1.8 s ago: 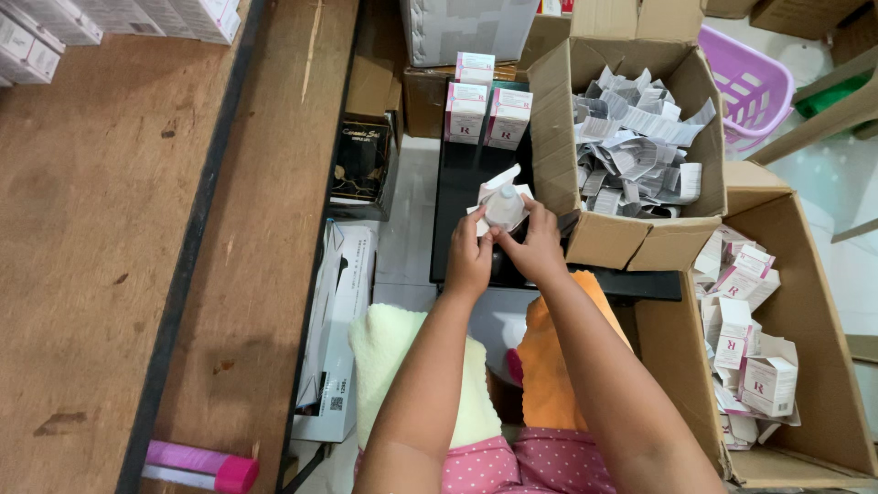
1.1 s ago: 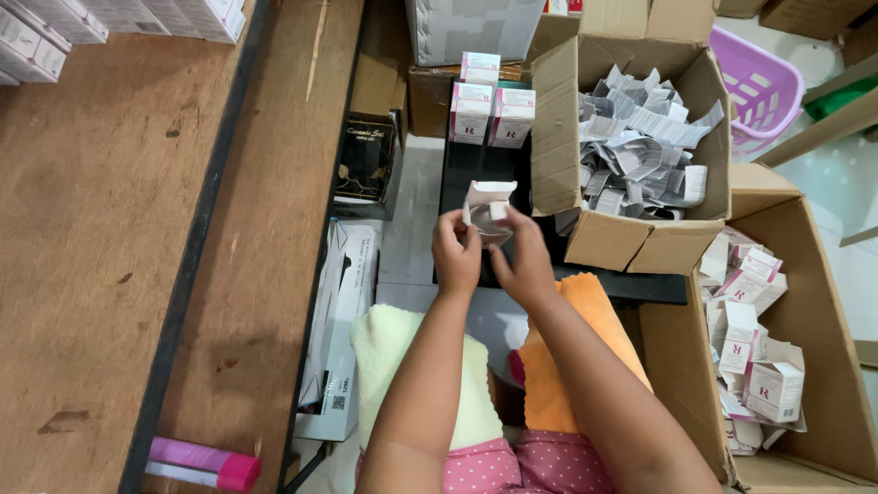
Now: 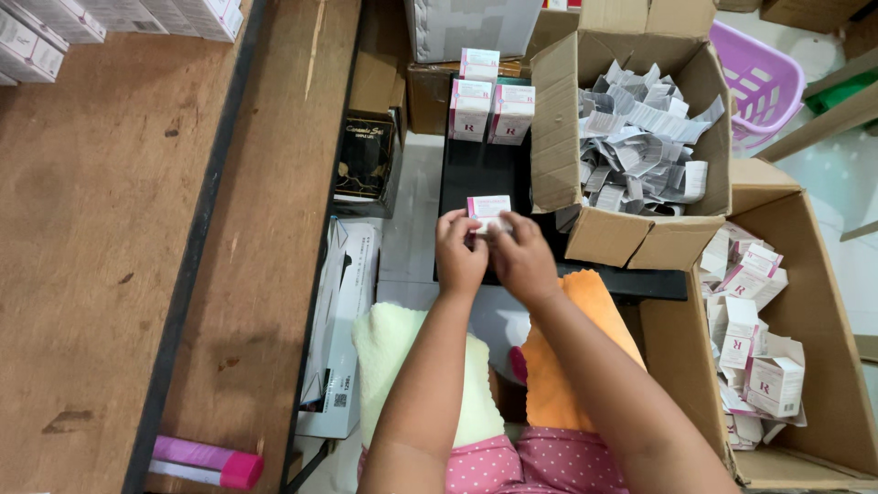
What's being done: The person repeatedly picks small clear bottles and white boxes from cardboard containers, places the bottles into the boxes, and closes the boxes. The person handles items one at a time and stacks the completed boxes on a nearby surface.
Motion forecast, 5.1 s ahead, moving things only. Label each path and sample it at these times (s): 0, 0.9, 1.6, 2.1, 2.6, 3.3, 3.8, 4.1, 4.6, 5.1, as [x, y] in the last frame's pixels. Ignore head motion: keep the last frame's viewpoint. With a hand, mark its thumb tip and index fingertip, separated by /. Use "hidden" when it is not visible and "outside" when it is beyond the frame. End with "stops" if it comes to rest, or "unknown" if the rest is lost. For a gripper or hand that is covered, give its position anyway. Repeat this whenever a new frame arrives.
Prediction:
white and pink box: [488, 215] [528, 119] [511, 103] stops
white and pink box: [512, 114] [536, 80] [514, 58] stops
small clear bottle: hidden hidden hidden hidden hidden hidden [683, 490] [705, 449] [674, 428] [721, 391]
white and pink box: hidden hidden hidden hidden hidden hidden hidden hidden [711, 359] [770, 334]
left hand: [476, 236]/[475, 220] [464, 220]/[454, 211] [443, 239]/[439, 233] [691, 377]/[703, 368] outside [659, 483]/[652, 471] [684, 493]/[700, 443] [710, 485]/[706, 430] [688, 462]/[664, 409] [746, 423]/[710, 362]
right hand: [493, 246]/[491, 227] [530, 130]/[523, 122] [509, 190]/[536, 137] [751, 451]/[750, 441] outside [582, 486]/[578, 474] outside/[677, 489] [733, 458]/[721, 447] [685, 367]/[736, 365] [754, 341]/[790, 346]

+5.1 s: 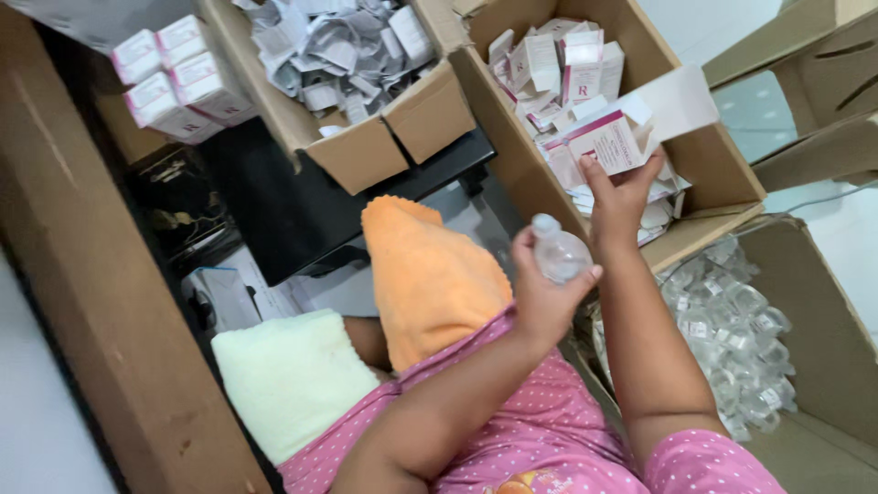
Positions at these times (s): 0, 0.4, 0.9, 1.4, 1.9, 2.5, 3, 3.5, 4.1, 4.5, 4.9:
small clear bottle: [560, 252] [289, 244] [292, 250] [280, 249] [280, 249] [280, 249] [280, 249] [280, 249] [280, 249] [298, 254] [293, 253]
white and pink box: [606, 145] [440, 185] [384, 241] [359, 294] [327, 294] [312, 287] [359, 278] [375, 276] [373, 272] stops
folded paper leaflet: hidden hidden hidden hidden hidden hidden [216, 211] [272, 196] [298, 240] stops
left hand: [594, 271]/[539, 228] [321, 232]/[265, 242] [312, 244]/[249, 258] [331, 318]/[337, 271] [292, 310]/[309, 280] [287, 308]/[289, 283] [321, 276]/[331, 255] [338, 273]/[329, 253] [334, 274]/[327, 254] [332, 271]/[322, 250] [329, 270]/[319, 247]
right hand: [589, 167]/[639, 141] [448, 208]/[455, 170] [397, 280]/[396, 219] [369, 340]/[340, 273] [346, 205]/[341, 167] [331, 60]/[336, 20] [288, 227]/[247, 224] [304, 212]/[298, 202] [343, 229]/[308, 225] [344, 230]/[313, 217] [336, 261]/[312, 222]

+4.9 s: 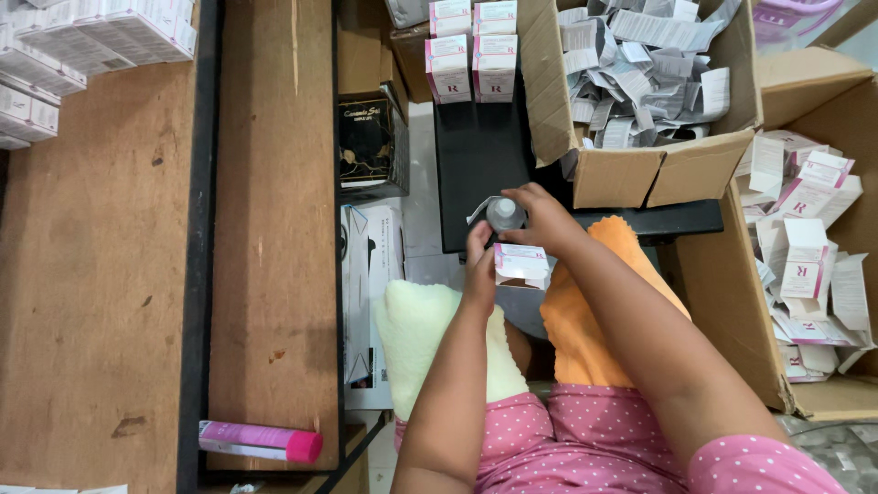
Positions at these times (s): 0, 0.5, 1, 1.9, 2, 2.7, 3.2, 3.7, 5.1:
small clear bottle: [505, 214] [501, 205] [501, 209] [509, 247] [524, 229] [525, 233] [504, 227] [463, 235] hidden
white and pink box: [521, 265] [531, 272] [530, 279] [488, 224] [489, 224] [478, 225] [487, 229] [481, 226] [488, 216]
folded paper leaflet: [486, 204] [487, 202] [488, 211] [491, 263] [505, 242] [511, 241] [496, 235] hidden hidden
left hand: [493, 242]/[485, 216] [507, 250]/[493, 224] [515, 253]/[499, 227] [474, 234]/[469, 227] [475, 232]/[468, 227] [480, 242]/[475, 225] [501, 247]/[471, 231] [503, 250]/[467, 227] [485, 239]/[470, 218]
right hand: [506, 238]/[504, 193] [510, 224]/[507, 185] [490, 233]/[513, 193] [514, 262]/[509, 229] [532, 242]/[526, 214] [533, 240]/[529, 218] [501, 237]/[517, 205] [481, 244]/[480, 203] [495, 236]/[494, 205]

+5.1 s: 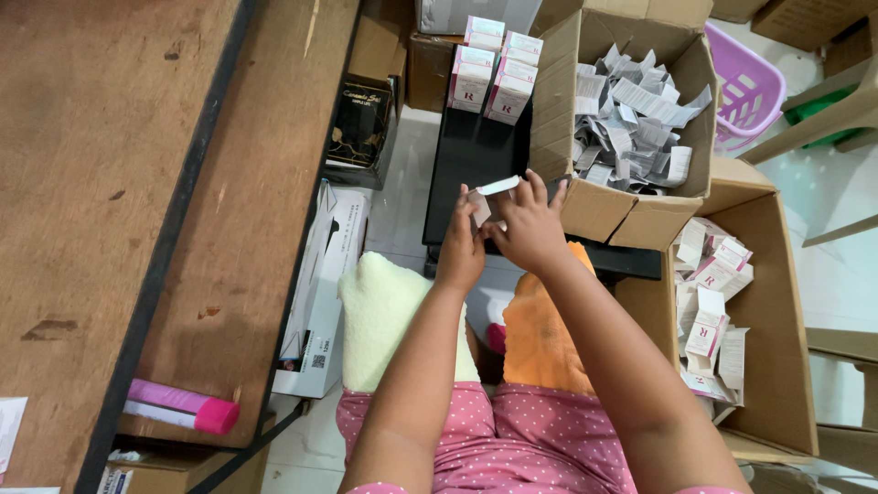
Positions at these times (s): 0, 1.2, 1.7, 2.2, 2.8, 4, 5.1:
white and pink box: [491, 206] [487, 209] [489, 214] [488, 212] [483, 194] outside outside
left hand: [482, 227]/[476, 204] [490, 223]/[462, 189] [484, 233]/[478, 206] [490, 233]/[465, 200] [481, 229]/[459, 202] [479, 237]/[470, 219] [620, 454]/[622, 437]
right hand: [494, 226]/[499, 197] [513, 214]/[525, 191] [507, 212]/[520, 188] [496, 221]/[491, 207] [482, 210]/[486, 173] [595, 182]/[606, 150] [601, 472]/[601, 465]

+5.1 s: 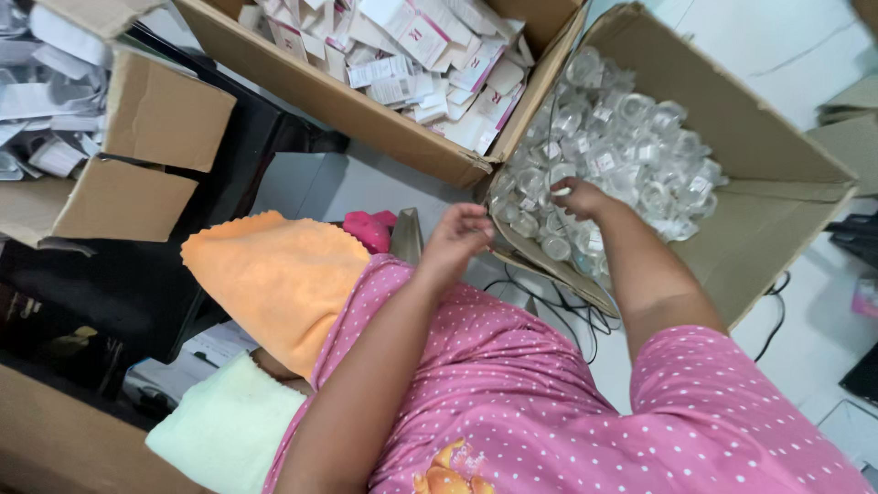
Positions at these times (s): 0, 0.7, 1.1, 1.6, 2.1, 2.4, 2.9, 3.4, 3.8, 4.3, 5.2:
small clear bottle: hidden hidden hidden [511, 223] [403, 198] [408, 186] [387, 177] [138, 278] [105, 321] [64, 354] [64, 354]
white and pink box: hidden hidden hidden hidden [409, 30] [409, 30] [409, 15] [274, 86] [138, 323] [162, 315] [132, 427]
left hand: [487, 236]/[480, 214] [473, 226]/[467, 217] [476, 225]/[471, 216] [482, 225]/[462, 203] [439, 202]/[382, 175] [436, 198]/[386, 165] [423, 180]/[368, 164] [193, 247]/[102, 289] [120, 293]/[81, 331] [205, 446]/outside [215, 364]/[140, 412]
right hand: [548, 202]/[547, 192] [497, 221]/[498, 199] [494, 220]/[496, 204] [515, 226]/[523, 208] [420, 107]/[414, 105] [427, 39]/[430, 41] [428, 48]/[432, 54] [323, 104]/[336, 94] [202, 294]/[196, 283] [206, 335]/[191, 332] [207, 412]/[159, 402]

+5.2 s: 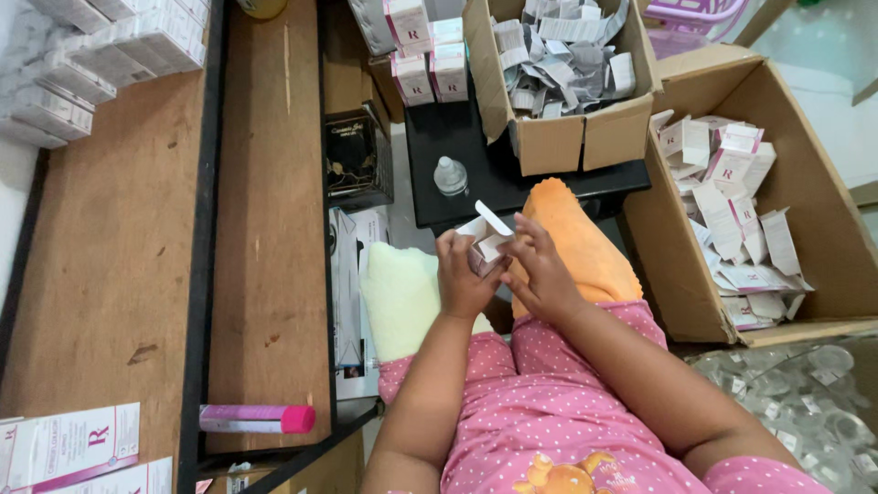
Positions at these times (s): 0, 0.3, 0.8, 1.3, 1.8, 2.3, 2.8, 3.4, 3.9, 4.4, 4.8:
small clear bottle: [450, 176] [450, 176] [450, 176] [450, 176] [450, 176] [450, 176] [450, 176] [450, 176] [452, 175] [427, 210] [434, 223]
white and pink box: [486, 240] [495, 246] [492, 241] [489, 231] [486, 224] [389, 208] [407, 144] [426, 136] stops
folded paper leaflet: hidden hidden hidden hidden hidden hidden hidden hidden [587, 104] [503, 179] [490, 196]
left hand: [507, 259]/[469, 236] [514, 267]/[487, 240] [514, 258]/[482, 236] [505, 251]/[479, 223] [501, 279]/[435, 248] [429, 215]/[373, 204] [424, 173]/[389, 154] [435, 188]/[412, 171] [478, 189]/[438, 185] [417, 227]/[442, 199] [413, 220]/[444, 214]
right hand: [501, 274]/[501, 245] [503, 264]/[516, 247] [513, 253]/[515, 233] [492, 261]/[492, 235] [537, 191]/[523, 192] [513, 215]/[496, 225] [503, 238]/[496, 237] [577, 97]/[592, 79] [605, 118]/[617, 113] [534, 183]/[544, 170] [507, 192]/[503, 180]

